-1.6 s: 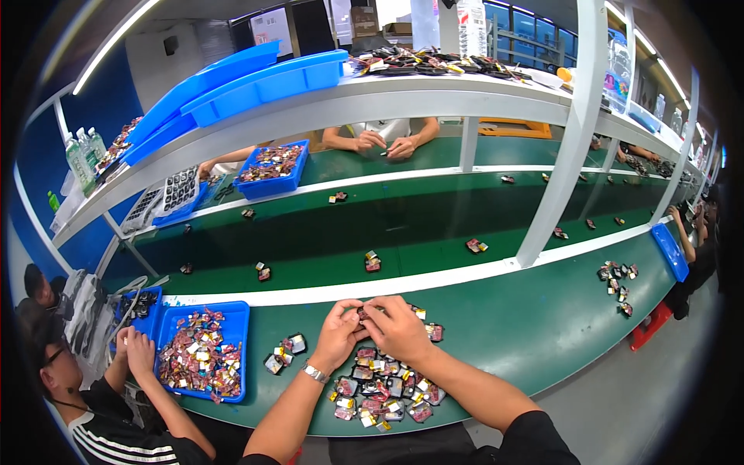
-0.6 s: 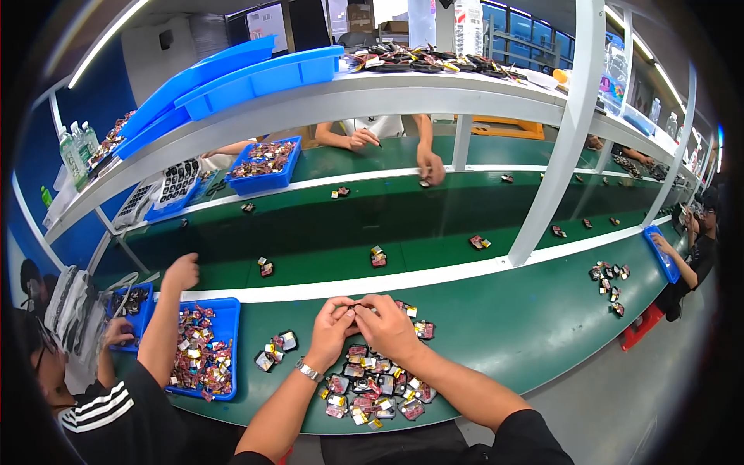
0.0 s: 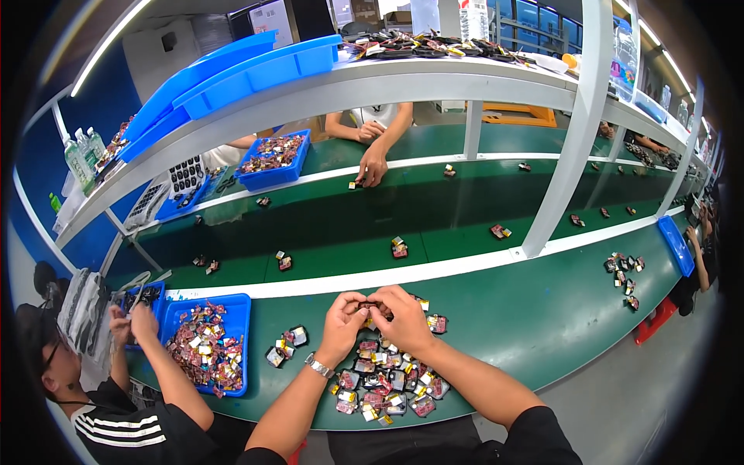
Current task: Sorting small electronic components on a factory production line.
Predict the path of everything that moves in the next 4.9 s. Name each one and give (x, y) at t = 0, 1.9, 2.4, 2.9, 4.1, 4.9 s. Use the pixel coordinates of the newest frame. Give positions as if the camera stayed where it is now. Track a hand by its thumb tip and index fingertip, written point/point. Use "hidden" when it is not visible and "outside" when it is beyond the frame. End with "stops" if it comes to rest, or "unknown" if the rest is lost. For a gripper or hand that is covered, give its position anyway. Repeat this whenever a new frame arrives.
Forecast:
right hand: (374, 309)/(373, 299) (378, 315)/(374, 301) (378, 315)/(379, 312) (381, 319)/(380, 314) (376, 318)/(373, 314) (374, 319)/(372, 312)

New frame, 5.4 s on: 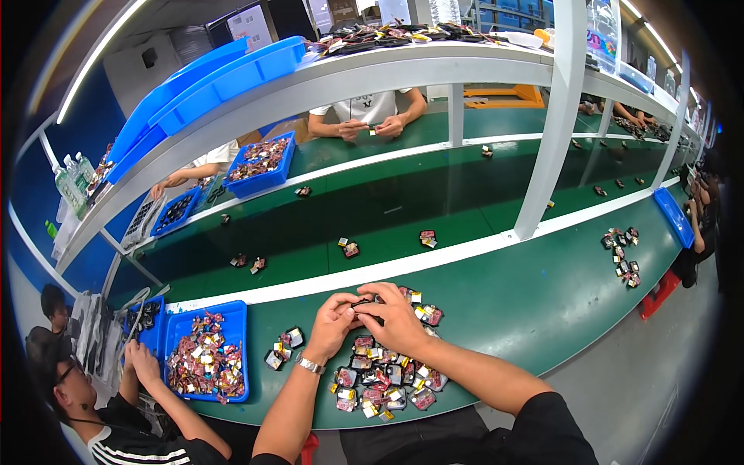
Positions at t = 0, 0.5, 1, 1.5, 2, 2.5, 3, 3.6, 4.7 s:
black casing with red circuit board and battery: (363, 305) (360, 304) (352, 305) (351, 308) (358, 308) (354, 258) (363, 245) stops
black casing with red circuit board and battery: (349, 248) (349, 248) (349, 248) (349, 248) (349, 248) (374, 244) (391, 242) (355, 320) (360, 315)
left hand: (353, 308)/(356, 298) (351, 306)/(354, 296) (351, 303)/(355, 291) (358, 305)/(360, 294) (359, 304)/(362, 298) (343, 295)/(343, 285) (349, 295)/(353, 291) (361, 305)/(368, 300) (363, 309)/(368, 298)
right hand: (365, 316)/(360, 309) (366, 315)/(359, 305) (369, 309)/(363, 301) (368, 305)/(367, 298) (367, 307)/(368, 299) (366, 246)/(373, 244) (397, 254)/(402, 231) (384, 322)/(364, 295) (377, 315)/(375, 311)

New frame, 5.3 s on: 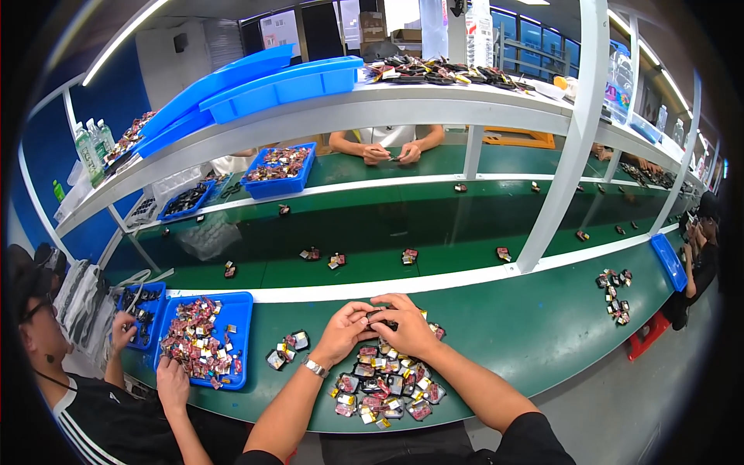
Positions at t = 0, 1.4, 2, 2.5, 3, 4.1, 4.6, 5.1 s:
black casing with red circuit board and battery: (379, 319) (373, 314) (372, 312) (375, 312) (376, 306) (435, 258) stops
black casing with red circuit board and battery: (337, 260) (337, 260) (337, 260) (337, 260) (337, 260) (376, 321) stops
right hand: (376, 326)/(374, 319) (374, 320)/(373, 310) (375, 320)/(374, 310) (376, 315)/(377, 306) (382, 301)/(383, 292) (380, 333)/(379, 305) (386, 323)/(375, 312) (384, 325)/(384, 319)

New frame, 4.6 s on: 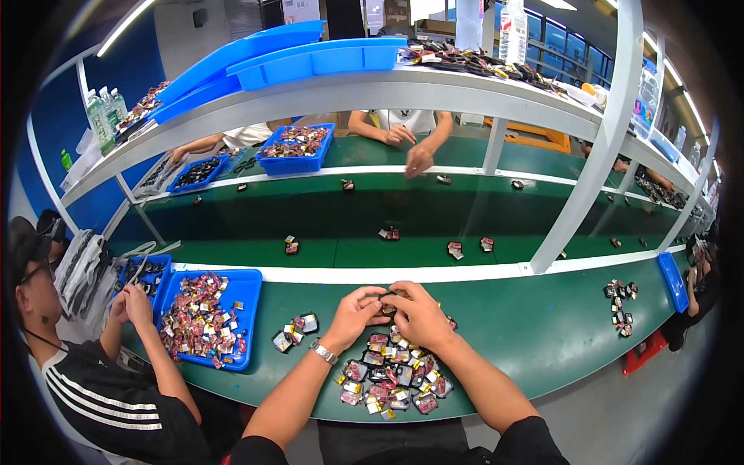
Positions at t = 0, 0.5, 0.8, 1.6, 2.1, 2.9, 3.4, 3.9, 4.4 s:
black casing with red circuit board and battery: (387, 306) (395, 304) (396, 305) (406, 302) (405, 302) (399, 304) (404, 304) (401, 291) (430, 251)
black casing with red circuit board and battery: (388, 234) (388, 234) (388, 234) (388, 234) (388, 234) (388, 234) (388, 234) (388, 234) (458, 232)
right hand: (399, 311)/(389, 300) (396, 313)/(397, 307) (397, 315)/(396, 310) (393, 314)/(393, 308) (391, 315)/(388, 307) (390, 311)/(389, 303) (389, 307)/(390, 297) (396, 285)/(398, 279) (453, 239)/(468, 230)

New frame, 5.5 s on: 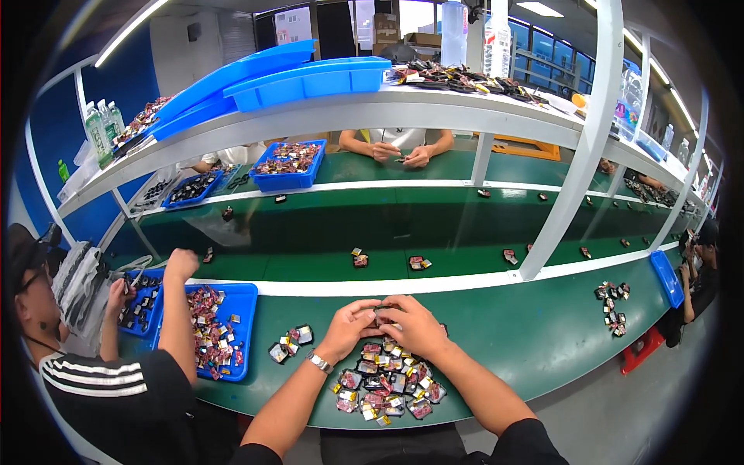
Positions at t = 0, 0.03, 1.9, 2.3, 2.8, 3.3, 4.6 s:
black casing with red circuit board and battery: (379, 314) (379, 313) (394, 311) (390, 310) (395, 311) stops

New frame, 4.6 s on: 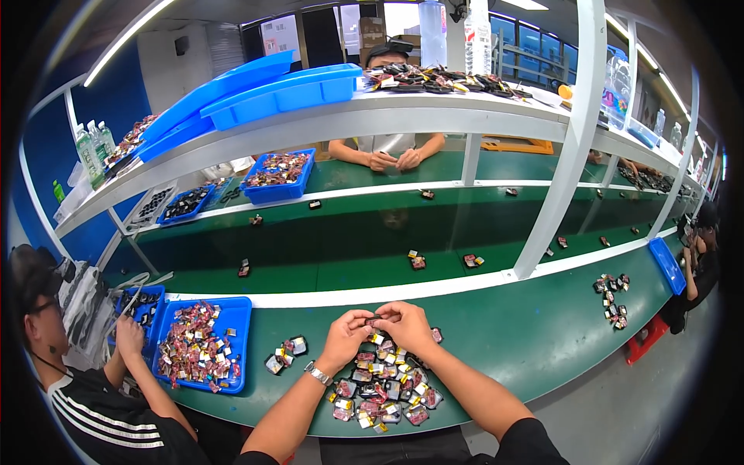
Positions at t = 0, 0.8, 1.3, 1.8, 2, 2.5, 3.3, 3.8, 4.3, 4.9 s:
black casing with red circuit board and battery: (375, 321) (398, 269) stops
black casing with red circuit board and battery: (416, 260) (413, 271) (411, 278) (373, 326) stops
left hand: (370, 327)/(371, 316) (355, 321)/(357, 312) (354, 316)/(358, 311) (362, 319)/(373, 317) stops
right hand: (376, 323)/(382, 316) (398, 265)/(409, 254) (411, 285)/(416, 272) (386, 328)/(373, 312) (381, 326)/(369, 313) (378, 327)/(376, 322) (376, 332)/(375, 329) (373, 331)/(371, 326) stops

